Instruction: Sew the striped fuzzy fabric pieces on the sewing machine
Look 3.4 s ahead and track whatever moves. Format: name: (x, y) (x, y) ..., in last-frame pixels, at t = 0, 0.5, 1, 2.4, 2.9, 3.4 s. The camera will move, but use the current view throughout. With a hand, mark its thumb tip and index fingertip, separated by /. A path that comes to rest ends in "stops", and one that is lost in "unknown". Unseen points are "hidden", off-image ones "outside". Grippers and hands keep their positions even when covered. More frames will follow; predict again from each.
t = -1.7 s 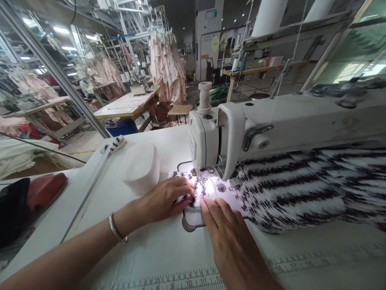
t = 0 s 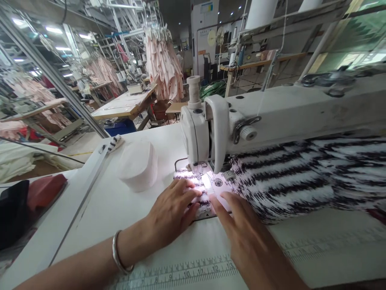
small striped fuzzy fabric piece: (193, 187) (191, 185) (184, 174) (175, 240) (176, 266) outside
left hand: (198, 203)/(204, 196) (202, 211)/(204, 211) (197, 197)/(203, 196) (166, 258)/(179, 242) unknown
right hand: (237, 219)/(210, 196) (235, 232)/(208, 205) (222, 207)/(203, 194) (190, 263)/(183, 256) unknown

